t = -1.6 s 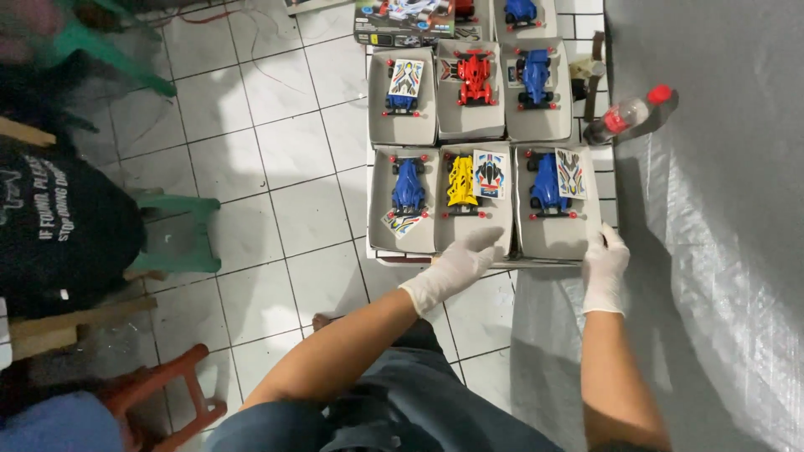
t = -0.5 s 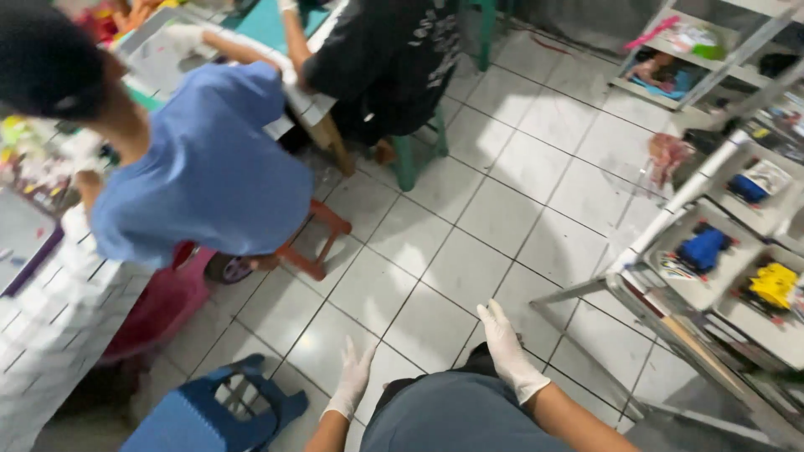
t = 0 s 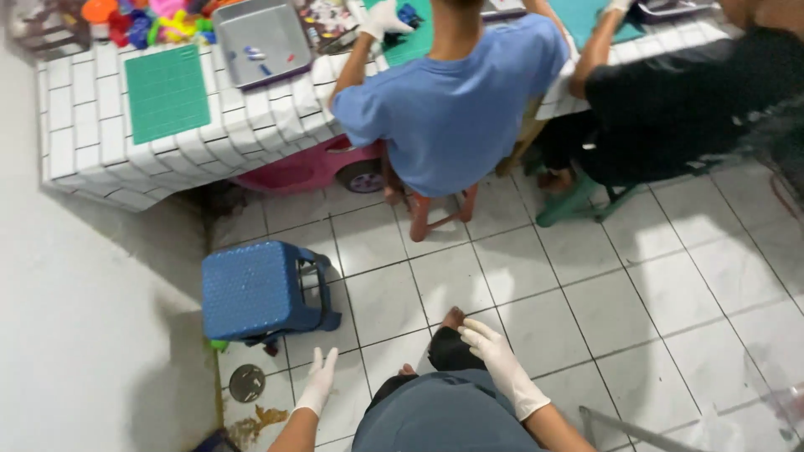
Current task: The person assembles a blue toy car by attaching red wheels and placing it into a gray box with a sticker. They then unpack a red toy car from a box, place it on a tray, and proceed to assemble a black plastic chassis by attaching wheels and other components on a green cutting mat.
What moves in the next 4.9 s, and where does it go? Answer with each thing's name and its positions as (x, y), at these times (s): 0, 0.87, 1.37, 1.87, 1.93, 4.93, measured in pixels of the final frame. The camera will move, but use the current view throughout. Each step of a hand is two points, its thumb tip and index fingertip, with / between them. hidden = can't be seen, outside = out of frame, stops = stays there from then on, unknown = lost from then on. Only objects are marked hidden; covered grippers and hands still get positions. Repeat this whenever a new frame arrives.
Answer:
left hand: (336, 350)/(317, 347) (287, 278)/(287, 296) (141, 266)/(155, 273) (74, 241)/(93, 252) (83, 232)/(100, 244) (109, 118)/(87, 99)
right hand: (466, 331)/(462, 319) (357, 185)/(373, 189) (359, 194)/(371, 198) (293, 173)/(300, 176) (280, 164)/(288, 167) unknown

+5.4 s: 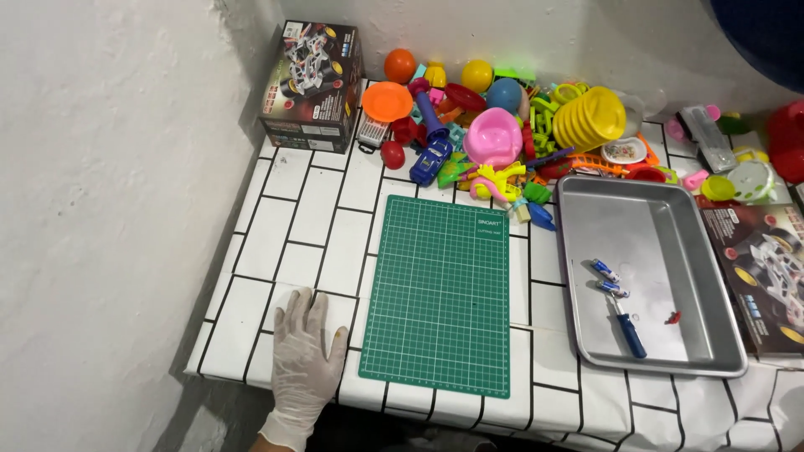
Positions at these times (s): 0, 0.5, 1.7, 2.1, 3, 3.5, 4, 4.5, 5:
printed toy car box lid: (310, 73) (310, 73) (316, 80) (312, 130) (323, 259) (324, 259) (325, 259) (322, 257) (324, 251)
left hand: (345, 328)/(318, 289) (348, 332)/(321, 293) (272, 115)/(268, 114) (268, 197)/(251, 172) (284, 283)/(284, 277) (285, 279)/(282, 278) (293, 291)/(278, 271) (284, 297)/(265, 266) (298, 326)/(273, 272)

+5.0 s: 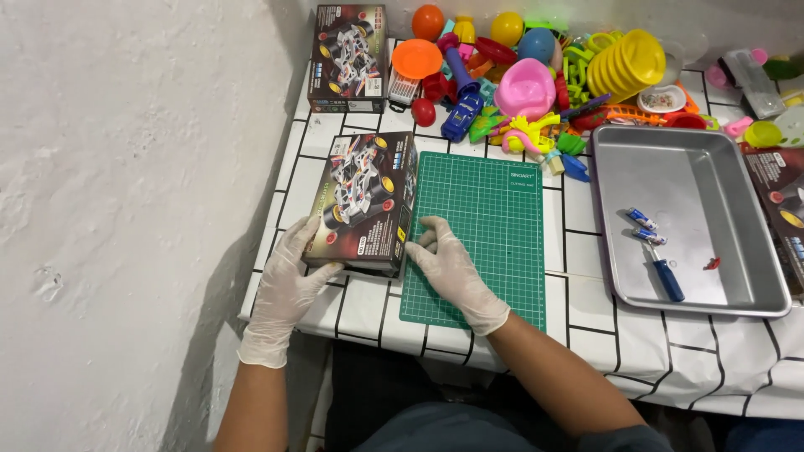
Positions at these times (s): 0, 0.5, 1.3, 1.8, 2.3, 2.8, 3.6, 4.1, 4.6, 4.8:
printed toy car box lid: (362, 197) (315, 166) (314, 210) (351, 215) stops
gray cardboard box base: hidden (364, 209) (634, 185) (687, 177) (685, 174) (685, 145) (697, 142) (764, 160) (543, 167) (419, 195)
black plastic chassis: hidden (361, 231) (597, 222) (662, 207) (657, 215) (632, 222) stops
red toy car body: hidden (392, 209) (651, 187) (686, 183) (676, 192) (651, 194) (631, 177) stops
sticker sheet: hidden hidden (637, 229) (719, 190) (692, 192) (677, 197) (654, 205) stops
small black wheel: hidden hidden hidden hidden (650, 152) (640, 159) (621, 157) stops
left hand: (341, 266)/(316, 215) (298, 233)/(289, 217) (309, 267)/(333, 260) (348, 281)/(369, 294) (291, 261)/(299, 251) (310, 257)/(308, 242) (313, 257)/(308, 241) (312, 261)/(307, 240) (308, 260)/(288, 238) (315, 269)/(289, 230)
right hand: (407, 248)/(420, 221) (407, 234)/(410, 237) (718, 216)/(708, 189) (770, 184)/(769, 166) (714, 181)/(741, 161) (693, 185)/(715, 166) (698, 197)/(721, 168) (766, 189)/outside (606, 211)/(615, 183) (478, 218)/(478, 195)

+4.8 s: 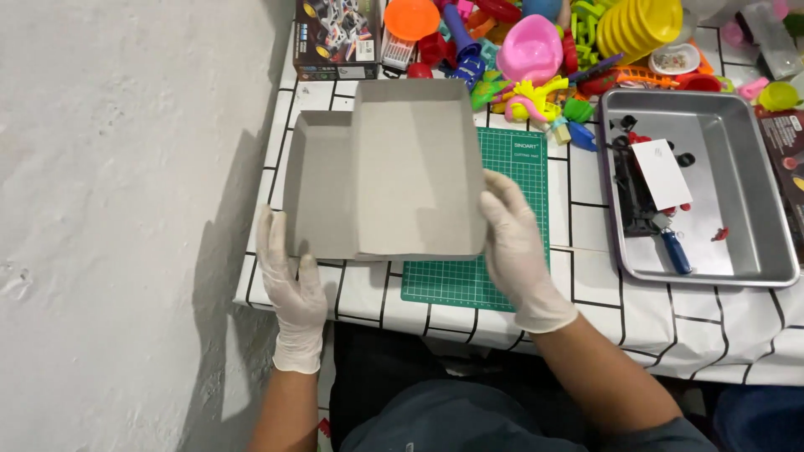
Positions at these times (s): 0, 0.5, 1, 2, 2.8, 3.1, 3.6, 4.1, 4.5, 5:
printed toy car box lid: (322, 186) (322, 186) (335, 186) (341, 177) (346, 171) stops
gray cardboard box base: (417, 169) (329, 184) (333, 180) (340, 174) (344, 167) stops
sticker sheet: (661, 173) (661, 173) (661, 173) (661, 173) (661, 173) (661, 173) (661, 173) (663, 157) (693, 164) (692, 175)
left hand: (309, 252)/(279, 211) (282, 253)/(262, 220) (287, 247)/(271, 218) (290, 242)/(283, 226) (292, 246)/(286, 235) (293, 245)/(285, 229) (295, 243)/(295, 228) (291, 245)/(287, 230) (283, 247)/(280, 237) (288, 246)/(285, 229)
right hand: (482, 193)/(481, 167) (365, 268)/(383, 193) (368, 257)/(380, 200) (387, 270)/(384, 233) (390, 269)/(387, 229) (399, 267)/(395, 231) (546, 241)/(547, 206) (654, 184)/(683, 150) (711, 170)/(719, 147) (645, 225)/(649, 196)

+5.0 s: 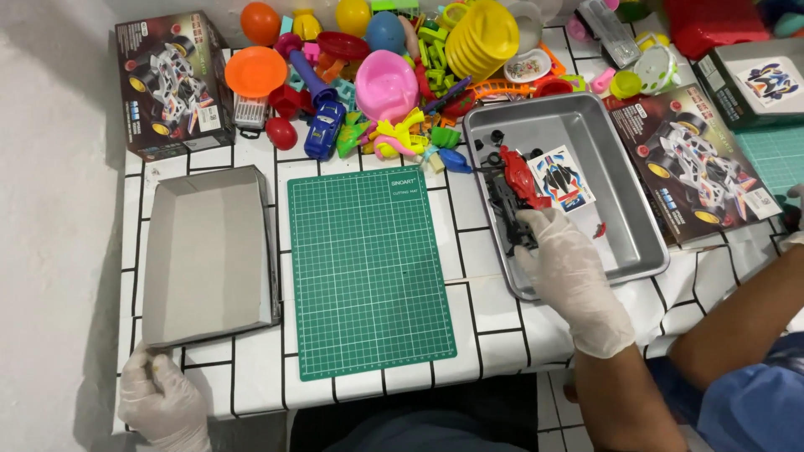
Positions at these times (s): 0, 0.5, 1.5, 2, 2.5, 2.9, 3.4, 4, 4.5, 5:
black plastic chassis: (507, 208) (516, 202) (415, 261) (363, 259) stops
left hand: (154, 362)/(147, 343) (154, 367)/(148, 345) (290, 320)/(290, 280) (357, 268)/(335, 228) (354, 266)/(340, 221) (354, 269)/(336, 215) (356, 270)/(342, 217) stops
right hand: (523, 248)/(521, 216) (533, 251)/(534, 228) (425, 219)/(413, 205) (345, 216)/(342, 208) (369, 280)/(362, 210) (382, 269)/(366, 219) stops

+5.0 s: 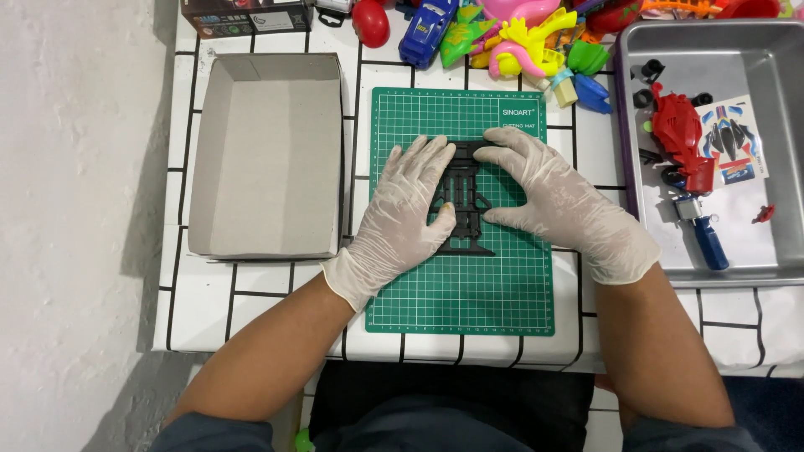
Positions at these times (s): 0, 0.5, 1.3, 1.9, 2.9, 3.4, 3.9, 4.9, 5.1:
small black wheel: (652, 70) (652, 70) (652, 70) (652, 70) (652, 70) (652, 70) (652, 70) (643, 68) (620, 60)
right hand: (486, 219)/(473, 155) (487, 219)/(472, 155) (487, 220)/(473, 152) (485, 215)/(471, 152) (514, 125)/(521, 131) (614, 78)/(611, 85) (647, 101)/(644, 82) (637, 90)/(642, 58) (602, 83)/(625, 32)

